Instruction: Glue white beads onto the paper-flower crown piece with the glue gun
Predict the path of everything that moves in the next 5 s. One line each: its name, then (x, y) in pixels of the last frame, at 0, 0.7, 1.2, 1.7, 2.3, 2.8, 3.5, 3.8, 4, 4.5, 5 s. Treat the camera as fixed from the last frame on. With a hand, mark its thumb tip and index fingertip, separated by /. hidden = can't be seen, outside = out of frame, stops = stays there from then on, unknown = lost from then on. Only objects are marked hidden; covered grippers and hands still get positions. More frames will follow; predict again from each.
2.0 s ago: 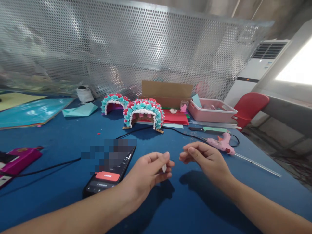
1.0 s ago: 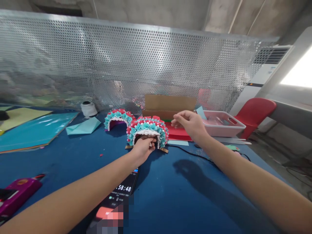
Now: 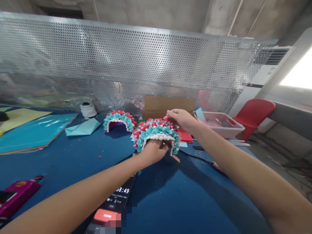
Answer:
paper-flower crown piece on cardboard strip: (157, 133) (169, 149) stops
small white lump of bead material: hidden (172, 175) hidden hidden (182, 211) (176, 211) hidden hidden hidden hidden hidden
small white bead: hidden hidden hidden hidden (184, 186) (192, 181) (188, 185) (192, 186) hidden hidden hidden
left hand: (167, 146)/(170, 144) (176, 175)/(183, 169) (180, 189)/(176, 184) (177, 198)/(167, 188) (185, 208)/(178, 201) (186, 210)/(183, 208) (188, 211)/(184, 219) (182, 206)/(185, 214) (182, 211)/(184, 215) (159, 143)/(164, 142) (172, 123)/(173, 122)
right hand: (165, 112)/(163, 115) (189, 117)/(188, 121) (184, 198)/(177, 198) (177, 208)/(170, 206) (188, 183)/(184, 186) (188, 185)/(184, 186) (187, 184)/(184, 187) (189, 188)/(186, 188) (188, 187)/(186, 186) (197, 129)/(194, 129) (175, 127)/(174, 124)

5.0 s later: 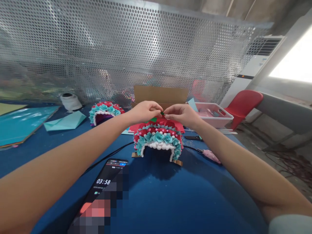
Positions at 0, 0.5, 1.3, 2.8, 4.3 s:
left hand: (161, 113)/(163, 111) (159, 113)/(163, 112) (157, 116)/(162, 113) (172, 97)/(170, 93) (169, 130)/(167, 119)
right hand: (165, 117)/(164, 114) (164, 122)/(162, 120) (164, 123)/(163, 123) (170, 103)/(168, 103) (169, 132)/(162, 129)

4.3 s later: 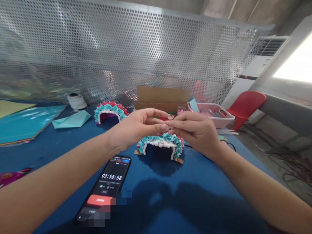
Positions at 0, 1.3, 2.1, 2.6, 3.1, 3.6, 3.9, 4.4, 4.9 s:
small white lump of bead material: hidden (146, 131) (139, 124) (133, 116) (129, 110) (136, 109) (140, 109) (142, 111) (142, 111)
left hand: (170, 127)/(169, 117) (147, 131)/(145, 123) (143, 128)/(142, 117) (135, 113)/(134, 114) (133, 100)/(133, 111) (142, 97)/(139, 109) (149, 114)/(145, 111) (151, 116)/(146, 113) (152, 116)/(147, 113)
right hand: (171, 129)/(164, 126) (183, 120)/(180, 122) (184, 116)/(185, 118) (180, 110)/(180, 111) (159, 113)/(159, 112) (155, 115)/(154, 116) (155, 122)/(151, 120) stops

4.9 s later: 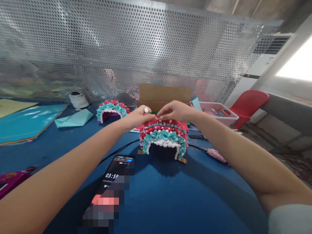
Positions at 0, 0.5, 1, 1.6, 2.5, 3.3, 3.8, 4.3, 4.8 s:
small white lump of bead material: (146, 110) (148, 109) (146, 103) hidden hidden hidden hidden (163, 104) (168, 107)
left hand: (156, 116)/(151, 112) (159, 120)/(152, 111) (149, 95)/(153, 103) (173, 106)/(171, 100) (172, 114)/(163, 107) (163, 105)/(162, 106) (158, 98)/(161, 102) (171, 113)/(165, 110) (173, 117)/(169, 113)
right hand: (160, 120)/(157, 119) (161, 119)/(158, 120) (164, 101)/(163, 99) (171, 109)/(169, 109) (176, 113)/(172, 115) (191, 107)/(188, 108) (188, 112)/(189, 114) (187, 116)/(188, 118) (187, 120)/(186, 120)

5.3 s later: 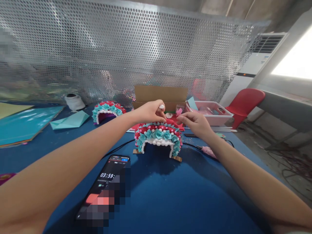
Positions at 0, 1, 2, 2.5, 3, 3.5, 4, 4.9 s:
small white lump of bead material: (162, 107) (164, 106) (158, 178) hidden hidden hidden hidden (160, 148)
small white bead: hidden hidden hidden hidden hidden hidden (188, 133) (183, 129)
left hand: (165, 122)/(162, 112) (165, 121)/(164, 112) (161, 197)/(158, 184) (165, 180)/(167, 189) (170, 196)/(175, 204) (173, 171)/(175, 186) (168, 162)/(170, 164) (159, 147)/(164, 149)
right hand: (178, 118)/(177, 119) (176, 117)/(176, 115) (174, 153)/(169, 154) (169, 179)/(165, 180) (169, 202)/(159, 197) (178, 171)/(166, 170) (188, 134)/(180, 133) (182, 127)/(178, 131)

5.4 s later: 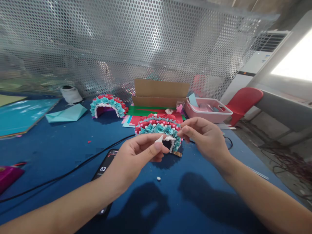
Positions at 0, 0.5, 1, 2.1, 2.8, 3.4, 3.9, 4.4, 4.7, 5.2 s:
small white lump of bead material: (159, 140) (164, 169) (167, 161) hidden hidden hidden (141, 107) (141, 107) (146, 103) (150, 98)
small white bead: (187, 124) (187, 124) hidden hidden hidden (171, 105) (170, 105) (169, 107) (162, 112) (164, 116)
left hand: (164, 141)/(166, 136) (169, 156)/(173, 169) (174, 162)/(181, 154) (157, 85)/(154, 99) (158, 91)/(158, 105) (151, 97)/(150, 108) (150, 113)/(146, 110) (151, 112)/(145, 112) (155, 104)/(149, 108) (159, 97)/(154, 104)
right hand: (182, 125)/(180, 125) (185, 122)/(182, 123) (184, 124)/(185, 122) (167, 107)/(167, 105) (168, 109)/(167, 106) (170, 105)/(171, 104) (170, 102)/(168, 105) (168, 104)/(167, 109) (164, 115)/(162, 111) (164, 116)/(162, 116)

